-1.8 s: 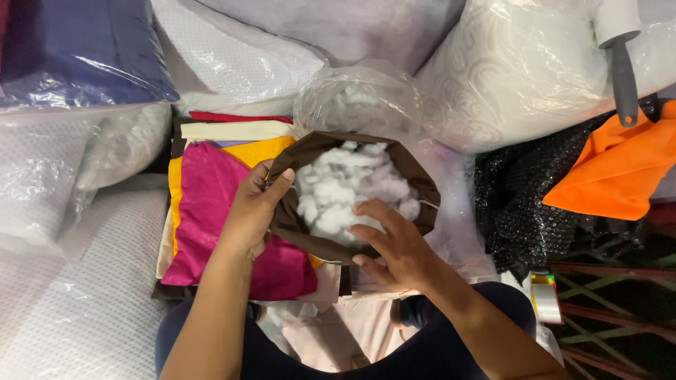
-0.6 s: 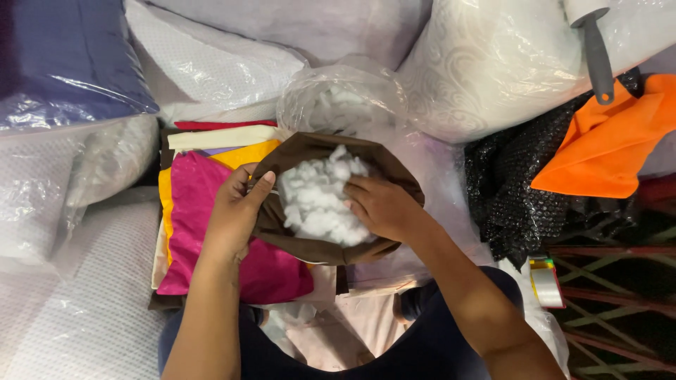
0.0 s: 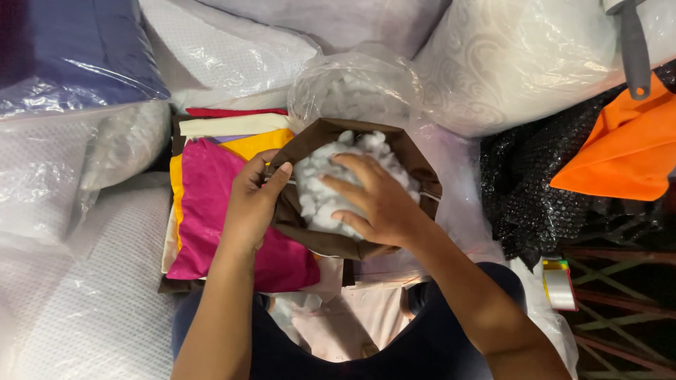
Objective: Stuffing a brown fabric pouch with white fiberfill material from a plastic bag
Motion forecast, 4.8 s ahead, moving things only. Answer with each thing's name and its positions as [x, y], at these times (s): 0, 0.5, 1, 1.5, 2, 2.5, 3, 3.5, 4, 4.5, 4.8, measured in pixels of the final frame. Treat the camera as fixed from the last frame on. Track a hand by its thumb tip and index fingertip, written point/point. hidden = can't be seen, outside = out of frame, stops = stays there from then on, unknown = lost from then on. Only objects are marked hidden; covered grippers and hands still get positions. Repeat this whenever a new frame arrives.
brown fabric pouch: [354, 188] [341, 189] [351, 193] [367, 205] [366, 198] [348, 193] [357, 197] [358, 198] [354, 198] [352, 204] [351, 204]
left hand: [286, 165]/[288, 154] [258, 165]/[261, 156] [305, 178]/[310, 156] [377, 233]/[386, 208] [313, 203]/[279, 132] [300, 200]/[259, 160] [306, 207]/[261, 156] [304, 209]/[280, 150] [286, 200]/[279, 163] [314, 229]/[316, 191] [304, 218]/[308, 190]
right hand: [332, 213]/[319, 178] [362, 186]/[356, 173] [426, 177]/[424, 162] [432, 184]/[427, 170] [442, 182]/[441, 165] [369, 223]/[369, 211] [370, 211]/[372, 186] [341, 215]/[335, 188] [357, 184]/[355, 179] [322, 209]/[321, 209] [339, 202]/[331, 171]

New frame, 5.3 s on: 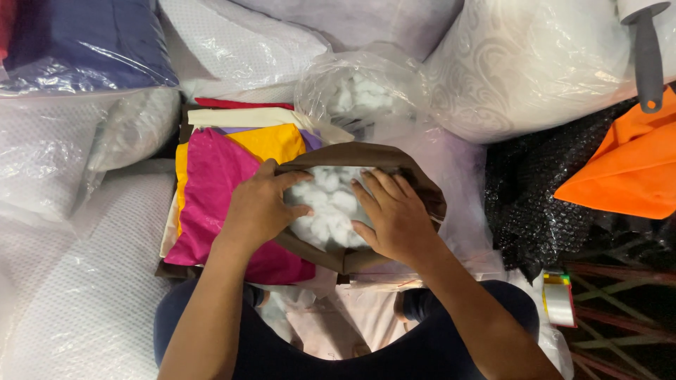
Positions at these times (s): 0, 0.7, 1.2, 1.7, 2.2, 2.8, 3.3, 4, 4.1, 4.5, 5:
clump of white fiberfill: hidden hidden hidden hidden hidden hidden hidden [357, 94] [371, 93] [418, 147] [354, 180]
left hand: [306, 211]/[309, 177] [311, 208]/[303, 157] [315, 202]/[301, 145] [314, 183]/[303, 147] [317, 182]/[306, 147] [302, 176]/[306, 178] [299, 167]/[307, 180] [299, 158]/[306, 173] [299, 158]/[306, 171] [291, 153]/[302, 162] [292, 146]/[303, 153]
right hand: [348, 222]/[351, 183] [414, 195]/[428, 167] [436, 175]/[436, 165] [380, 230]/[368, 194] [316, 267]/[313, 229] [419, 175]/[417, 186] [402, 125]/[396, 120] [366, 97]/[364, 93] [386, 101]/[385, 91] [440, 168]/[474, 139] [378, 194]/[355, 179]

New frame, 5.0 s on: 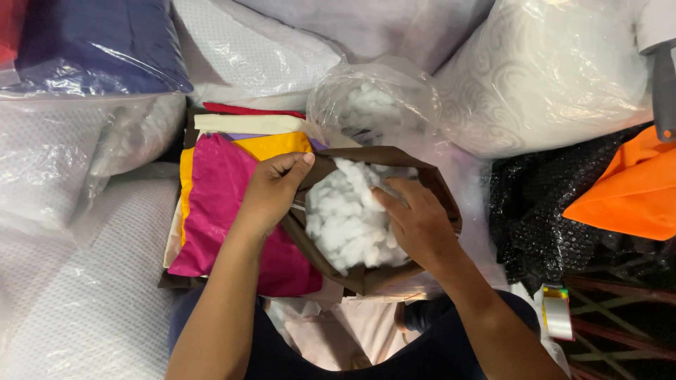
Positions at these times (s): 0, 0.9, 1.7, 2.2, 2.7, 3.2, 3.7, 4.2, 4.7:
brown fabric pouch: [371, 220] [370, 219] [367, 215] [366, 214] [370, 211] [377, 206] [382, 221] [377, 214] [367, 202]
left hand: [308, 155]/[319, 161] [310, 159]/[317, 160] [305, 159]/[316, 160] [301, 154]/[311, 157] [308, 165]/[304, 151] [314, 203]/[313, 159] [317, 214]/[321, 178] [315, 216]/[313, 182] [313, 208]/[307, 179]
right hand: [390, 204]/[370, 189] [356, 215]/[356, 172] [366, 211]/[365, 180] [374, 204]/[370, 181] [394, 231]/[406, 206] [424, 273]/[423, 268] [471, 210]/[469, 199] [372, 118]/[369, 111] [381, 130]/[380, 125]

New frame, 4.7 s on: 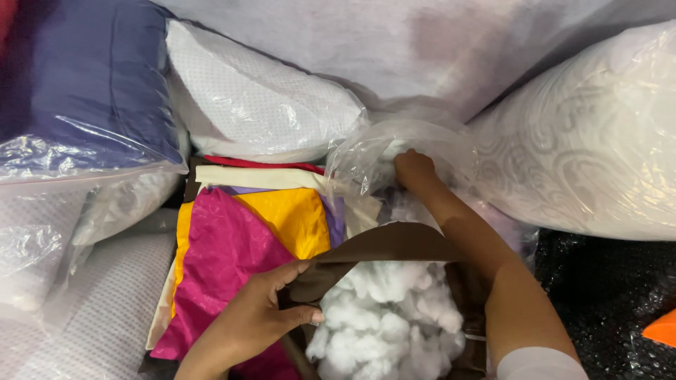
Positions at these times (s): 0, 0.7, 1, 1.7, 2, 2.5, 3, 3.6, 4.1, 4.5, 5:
brown fabric pouch: [384, 313] [383, 314] [383, 314] [390, 326] [383, 324] [383, 326] [376, 324] [371, 325] [374, 329] [378, 319] [378, 317]
clump of white fiberfill: hidden hidden hidden [466, 205] [470, 327] [410, 305] hidden hidden hidden hidden hidden
left hand: [317, 320]/[315, 270] [318, 324]/[326, 272] [319, 325]/[326, 271] [332, 314]/[330, 266] [325, 298]/[312, 247] [324, 295]/[311, 248] [316, 286]/[302, 242] [311, 283]/[300, 240] [307, 282]/[299, 240] [311, 271]/[309, 252] [310, 279]/[313, 264]
right hand: [407, 178]/[406, 171] [385, 152]/[390, 151] [388, 143]/[383, 145] [479, 202]/[501, 192] [491, 324]/[519, 312] [425, 338]/[411, 318] [418, 361]/[423, 328] outside/[351, 351] [383, 320]/[400, 284] [397, 306]/[415, 270] [373, 305]/[373, 277]

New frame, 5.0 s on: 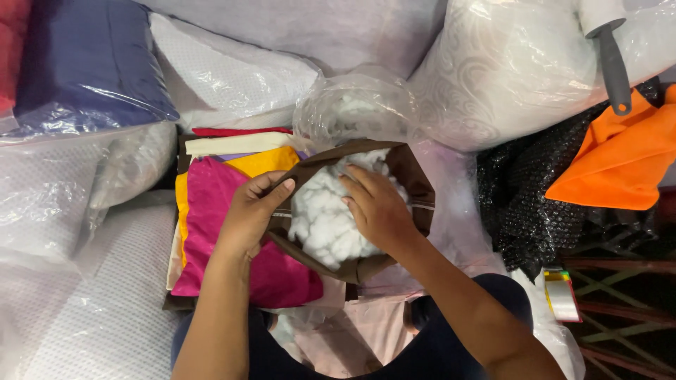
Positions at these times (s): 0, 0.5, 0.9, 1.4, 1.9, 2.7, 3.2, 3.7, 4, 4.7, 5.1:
brown fabric pouch: [350, 209] [346, 213] [360, 209] [357, 198] [354, 203] [352, 237] [355, 236] [339, 222] [344, 222] [346, 225] [349, 216]
left hand: [291, 183]/[293, 179] [281, 183]/[277, 176] [262, 180]/[268, 179] [270, 175]/[273, 176] [259, 178]/[258, 181] [280, 208]/[287, 203] [278, 199]/[281, 190] [267, 201]/[275, 191] [268, 202]/[275, 193] [275, 198]/[281, 189] [277, 175]/[283, 173]
right hand: [344, 197]/[339, 175] [416, 201]/[431, 204] [465, 173]/[460, 174] [433, 182]/[431, 178] [439, 181]/[438, 178] [431, 228]/[427, 220] [382, 141]/[379, 134] [354, 128]/[354, 128] [342, 123]/[353, 131] [356, 110]/[348, 113] [421, 114]/[419, 103]

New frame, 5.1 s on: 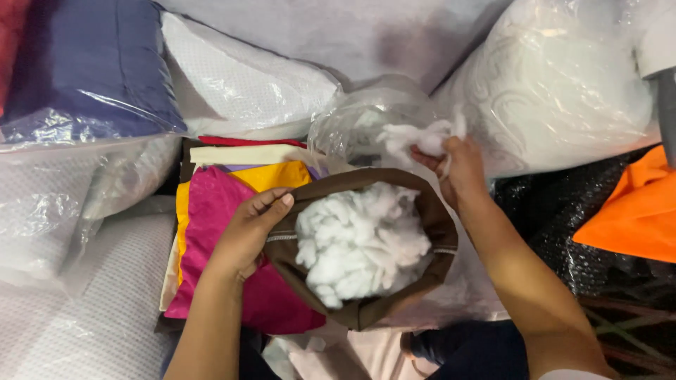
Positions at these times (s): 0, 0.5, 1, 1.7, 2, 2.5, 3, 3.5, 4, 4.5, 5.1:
clump of white fiberfill: [420, 138] [397, 215] [380, 207] hidden hidden hidden hidden hidden hidden hidden hidden
right hand: [445, 140]/[442, 127] [420, 240]/[424, 230] [376, 242]/[368, 209] [373, 228]/[353, 214] [388, 231]/[384, 207] [405, 218]/[411, 204] [394, 241]/[387, 245] [425, 241]/[407, 228] [372, 232]/[359, 220] [381, 237]/[356, 223] [432, 236]/[432, 204]

